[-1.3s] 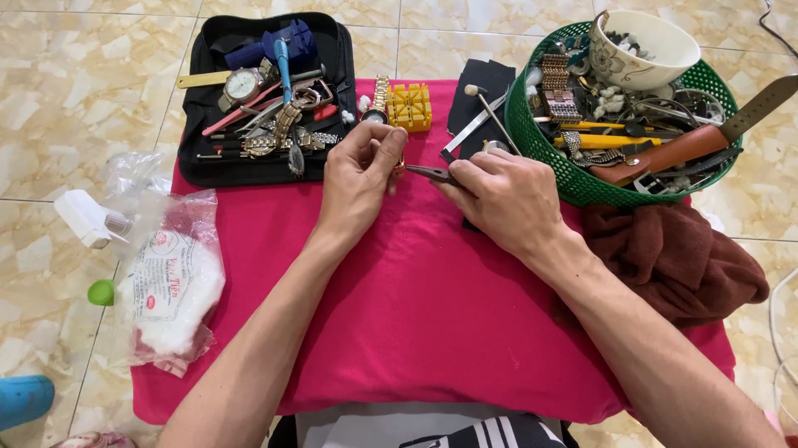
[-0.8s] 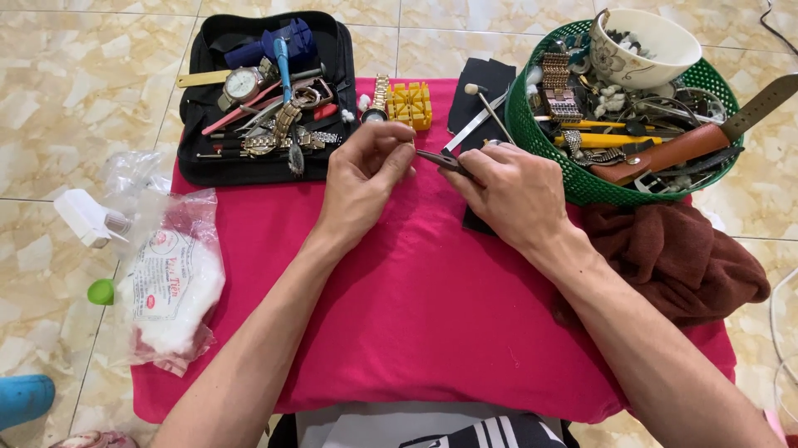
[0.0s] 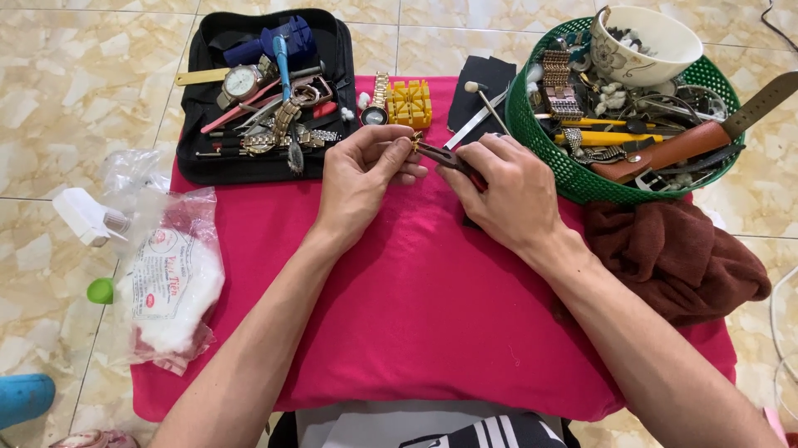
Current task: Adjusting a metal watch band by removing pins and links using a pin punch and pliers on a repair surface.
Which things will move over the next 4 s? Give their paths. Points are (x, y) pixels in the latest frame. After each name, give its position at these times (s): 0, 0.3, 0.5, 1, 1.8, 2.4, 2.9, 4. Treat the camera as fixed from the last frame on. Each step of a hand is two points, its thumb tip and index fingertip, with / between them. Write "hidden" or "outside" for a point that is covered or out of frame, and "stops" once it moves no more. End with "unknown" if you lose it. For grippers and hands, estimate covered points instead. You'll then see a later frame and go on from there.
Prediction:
gold watch band link section: (414, 146) (415, 146) (418, 146) (423, 167) (423, 172) (423, 166) stops
left hand: (408, 139)/(413, 129) (407, 137)/(417, 134) (421, 151)/(419, 135) (416, 147)/(427, 148) (433, 162)/(414, 144) (430, 156)/(421, 146) (423, 154)/(419, 147) (413, 146)/(419, 159)

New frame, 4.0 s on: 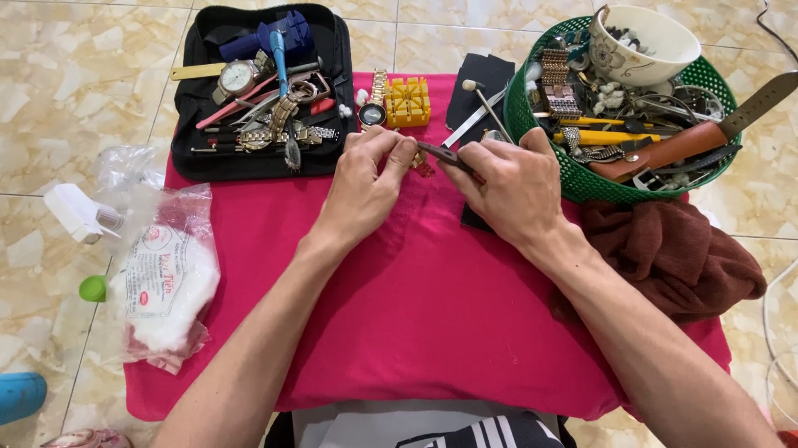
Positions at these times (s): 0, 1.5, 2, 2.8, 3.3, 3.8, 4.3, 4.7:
gold watch band link section: (420, 163) (407, 144) (418, 156) (424, 168) (430, 164) (427, 159) stops
left hand: (412, 144)/(418, 157) (392, 134)/(406, 123) (426, 157)/(412, 142) (412, 148)/(419, 163) (429, 155)/(425, 153) (414, 142)/(406, 156) (414, 144)/(433, 140) (413, 148)/(429, 151)

